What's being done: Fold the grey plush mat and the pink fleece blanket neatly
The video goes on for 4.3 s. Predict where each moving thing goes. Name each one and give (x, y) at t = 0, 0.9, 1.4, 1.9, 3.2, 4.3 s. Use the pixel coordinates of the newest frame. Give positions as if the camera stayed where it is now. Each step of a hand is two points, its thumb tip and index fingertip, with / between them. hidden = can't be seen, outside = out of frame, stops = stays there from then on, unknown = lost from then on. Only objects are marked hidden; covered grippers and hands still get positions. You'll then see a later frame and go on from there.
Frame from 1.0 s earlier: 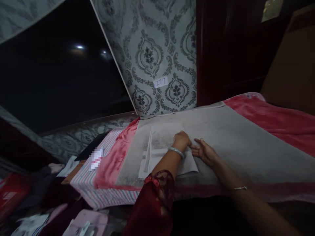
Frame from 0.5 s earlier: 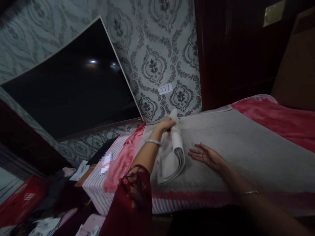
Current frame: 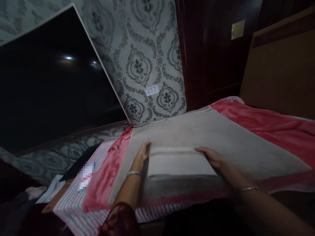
small grey striped towel: (176, 151) (176, 156) (177, 157) (176, 156) (178, 163) (175, 162)
left hand: (154, 144)/(157, 142) (155, 152)/(155, 155) (158, 160)/(154, 161) (156, 164)/(148, 155) (163, 142)/(160, 137) (155, 146)/(152, 141)
right hand: (194, 148)/(189, 147) (191, 149)/(191, 148) (194, 155)/(195, 154) (196, 155)/(198, 146) (178, 133)/(177, 129) (178, 133)/(178, 128)

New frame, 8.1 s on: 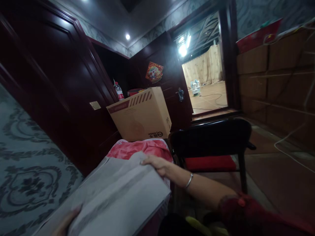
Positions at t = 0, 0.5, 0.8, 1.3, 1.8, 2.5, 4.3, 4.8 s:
small grey striped towel: (118, 193) (205, 130) (205, 133) (204, 132) (204, 128) (212, 135) hidden hidden
grey plush mat: (81, 191) (81, 191) (81, 191) (81, 191) (81, 191) (81, 191) outside outside
right hand: (142, 166)/(138, 163) (215, 118)/(214, 114) (219, 120)/(220, 117) (219, 122)/(219, 108) (223, 129)/(209, 117) (194, 139)/(185, 127) unknown

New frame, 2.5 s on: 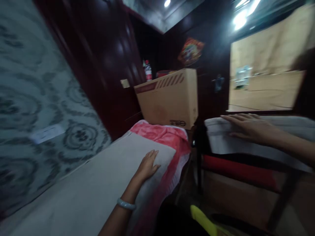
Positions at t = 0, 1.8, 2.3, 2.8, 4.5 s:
grey plush mat: (96, 190) (111, 201) (121, 219) (111, 210) (113, 192)
left hand: (157, 167)/(158, 152) outside unknown

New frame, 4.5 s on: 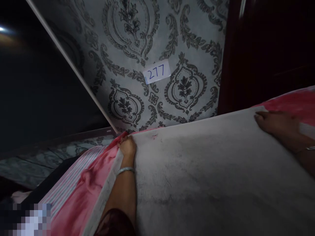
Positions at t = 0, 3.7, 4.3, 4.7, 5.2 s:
left hand: (133, 138)/(132, 137) outside (156, 210)/(153, 184) (105, 201)/(110, 184) outside

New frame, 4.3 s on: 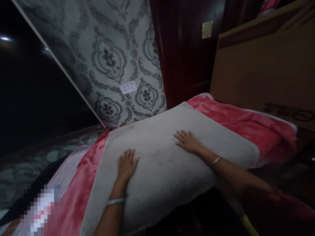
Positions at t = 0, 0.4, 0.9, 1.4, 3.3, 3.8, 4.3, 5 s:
grey plush mat: (165, 157) (165, 157) (165, 157) (165, 157) (170, 159) (173, 155) (163, 156) (163, 149)
left hand: (136, 159)/(134, 151) (106, 168)/(106, 162) (120, 191)/(118, 179) (163, 183)/(160, 168) (100, 175)/(100, 172) (101, 167)/(102, 164) (100, 165)/(101, 163) (102, 162)/(104, 161)
right hand: (177, 143)/(174, 136) (211, 130)/(210, 125) (222, 147)/(218, 139) (179, 170)/(170, 162) (218, 124)/(220, 123) unknown

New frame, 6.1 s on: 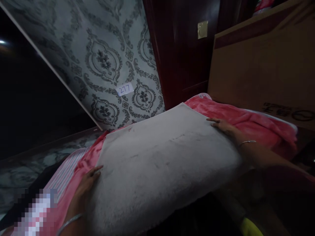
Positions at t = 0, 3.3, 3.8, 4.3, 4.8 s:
left hand: (99, 172)/(101, 167) (114, 141)/(111, 140) (139, 159)/(136, 150) (116, 168)/(113, 160) (103, 182)/(100, 176)
right hand: (210, 125)/(205, 120) (197, 134)/(197, 127) (186, 135)/(185, 129) (208, 134)/(208, 128) (218, 136)/(219, 132)

